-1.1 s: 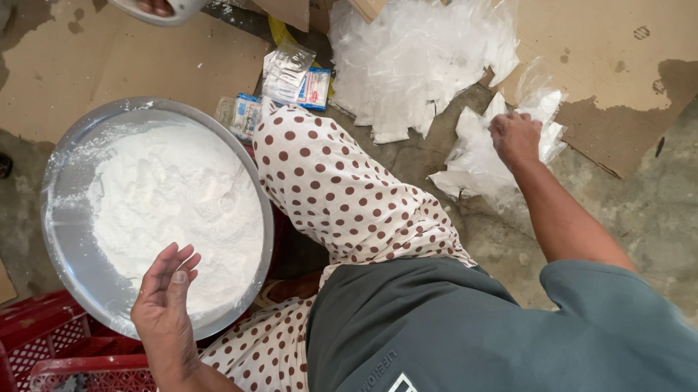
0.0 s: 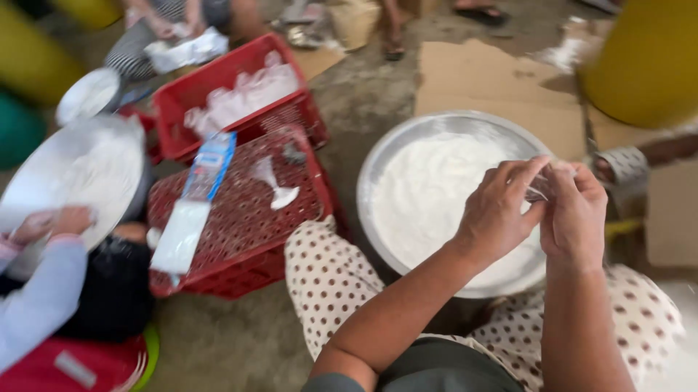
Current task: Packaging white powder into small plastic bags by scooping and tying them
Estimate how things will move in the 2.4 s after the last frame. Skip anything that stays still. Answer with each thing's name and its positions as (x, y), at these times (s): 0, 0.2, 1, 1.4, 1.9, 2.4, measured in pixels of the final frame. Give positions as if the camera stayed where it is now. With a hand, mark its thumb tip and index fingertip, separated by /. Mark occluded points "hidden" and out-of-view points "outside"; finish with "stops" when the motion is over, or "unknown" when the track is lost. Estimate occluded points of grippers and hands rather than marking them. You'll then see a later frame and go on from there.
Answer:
small clear plastic bag: (543, 185) (506, 179) (483, 159) (476, 172) (492, 170) (500, 190)
left hand: (538, 205)/(544, 160) (492, 178)/(497, 167) (466, 142)/(471, 146) (471, 158)/(469, 155) (462, 151)/(464, 139) (497, 199)/(493, 189)
right hand: (561, 169)/(555, 169) (520, 165)/(518, 168) (506, 157)/(503, 160) (505, 154)/(503, 153) (516, 157)/(512, 161) (521, 172)/(518, 174)

